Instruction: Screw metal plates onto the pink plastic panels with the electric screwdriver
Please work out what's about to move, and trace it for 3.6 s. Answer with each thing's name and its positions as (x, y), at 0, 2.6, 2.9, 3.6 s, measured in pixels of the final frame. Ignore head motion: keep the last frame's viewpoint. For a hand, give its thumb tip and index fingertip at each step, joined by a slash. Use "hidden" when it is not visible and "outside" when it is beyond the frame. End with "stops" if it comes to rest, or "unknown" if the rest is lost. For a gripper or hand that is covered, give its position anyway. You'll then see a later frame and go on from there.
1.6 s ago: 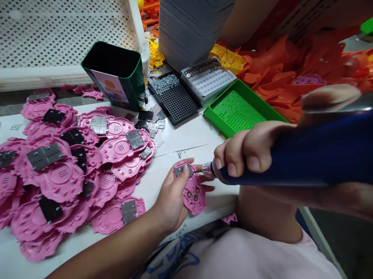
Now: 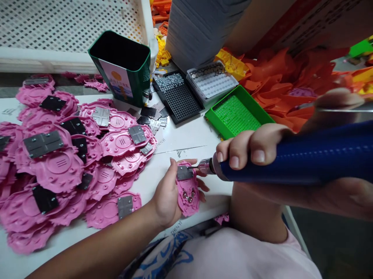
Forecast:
pink plastic panel: (188, 190) (190, 191) (192, 190) (195, 184)
small gray metal plate: (185, 173) (190, 179) (191, 176) (195, 169)
left hand: (172, 157)/(195, 161) (185, 161)/(200, 163) (206, 184)/(198, 158) (195, 175)/(198, 169)

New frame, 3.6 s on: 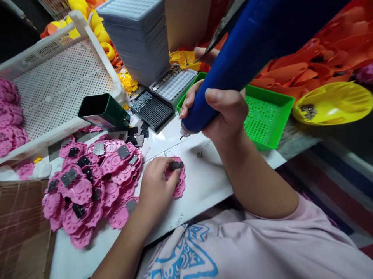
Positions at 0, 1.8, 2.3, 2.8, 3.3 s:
blue electric screwdriver: (236, 62) (247, 66) (239, 88) (236, 88) (234, 87)
small gray metal plate: (176, 165) (164, 169) (164, 169) (162, 167) (159, 166)
left hand: (178, 170)/(178, 164) (169, 173)/(163, 155) (169, 174)/(162, 158) (166, 172)/(159, 156) (163, 166)/(160, 154)
right hand: (204, 87)/(201, 95) (324, 36)/(207, 49) (310, 68)/(218, 58) (299, 91)/(209, 56) (305, 65)/(210, 61)

